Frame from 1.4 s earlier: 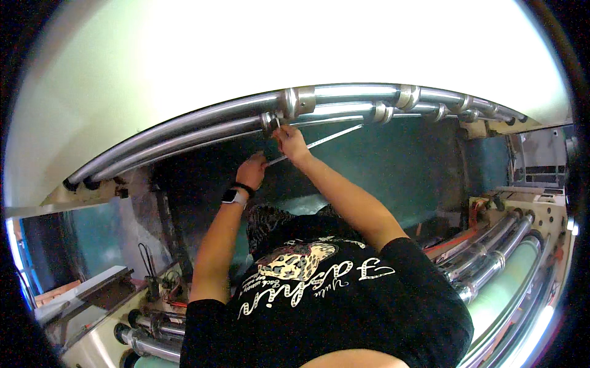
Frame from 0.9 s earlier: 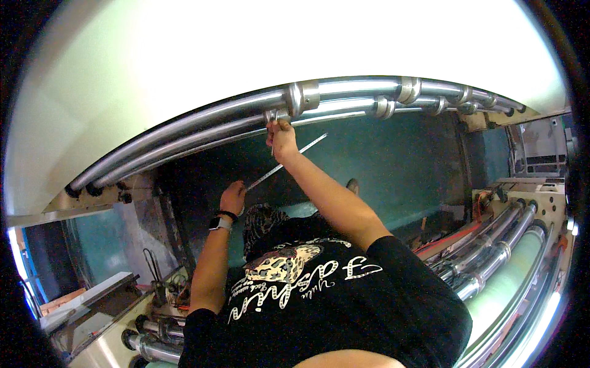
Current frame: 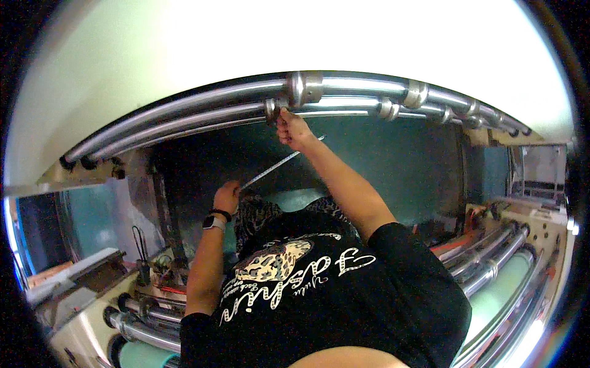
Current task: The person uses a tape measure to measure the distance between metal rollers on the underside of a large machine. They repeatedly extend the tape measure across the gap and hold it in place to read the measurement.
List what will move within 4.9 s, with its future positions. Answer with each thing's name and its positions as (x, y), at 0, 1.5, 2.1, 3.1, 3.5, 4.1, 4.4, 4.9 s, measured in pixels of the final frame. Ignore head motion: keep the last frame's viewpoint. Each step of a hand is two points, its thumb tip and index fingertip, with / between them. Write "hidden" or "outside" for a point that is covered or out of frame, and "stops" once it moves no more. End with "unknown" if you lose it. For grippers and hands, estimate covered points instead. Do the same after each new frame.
green tape measure with white blade: (272, 168) (297, 168) (289, 181) (304, 170) (305, 149) (335, 117) (338, 108) (335, 104)
metal hex key: (281, 112) (288, 102) (277, 109) (297, 115) (297, 135) (405, 115) (407, 114) (412, 111)
small steel roller collar: (275, 109) (275, 110) (276, 107) (294, 108) stops
left hand: (238, 190)/(236, 186) (264, 188)/(264, 184) (255, 196)/(253, 194) (267, 197)/(266, 192) (265, 161)/(265, 159) (272, 117)/(269, 117) (283, 111)/(279, 110) (283, 107)/(280, 105)
right hand: (284, 107)/(284, 122) (290, 106)/(296, 115) (280, 107)/(274, 117) (303, 121)/(310, 126) (310, 136)/(318, 128) (401, 115)/(396, 115) (398, 109)/(400, 110) (402, 106)/(403, 110)

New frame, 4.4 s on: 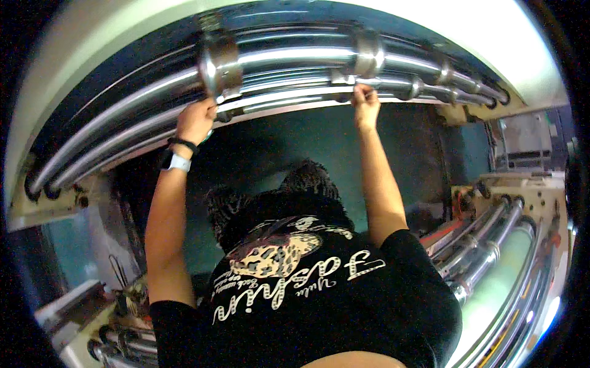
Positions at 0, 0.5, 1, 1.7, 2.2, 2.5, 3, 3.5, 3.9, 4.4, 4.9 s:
left hand: (216, 108)/(213, 109) (217, 104)/(215, 103) (233, 115)/(212, 93) (237, 112)/(219, 96) (234, 114)/(214, 97) (234, 113)/(215, 94) (237, 109)/(219, 99) (220, 105)/(216, 106) stops

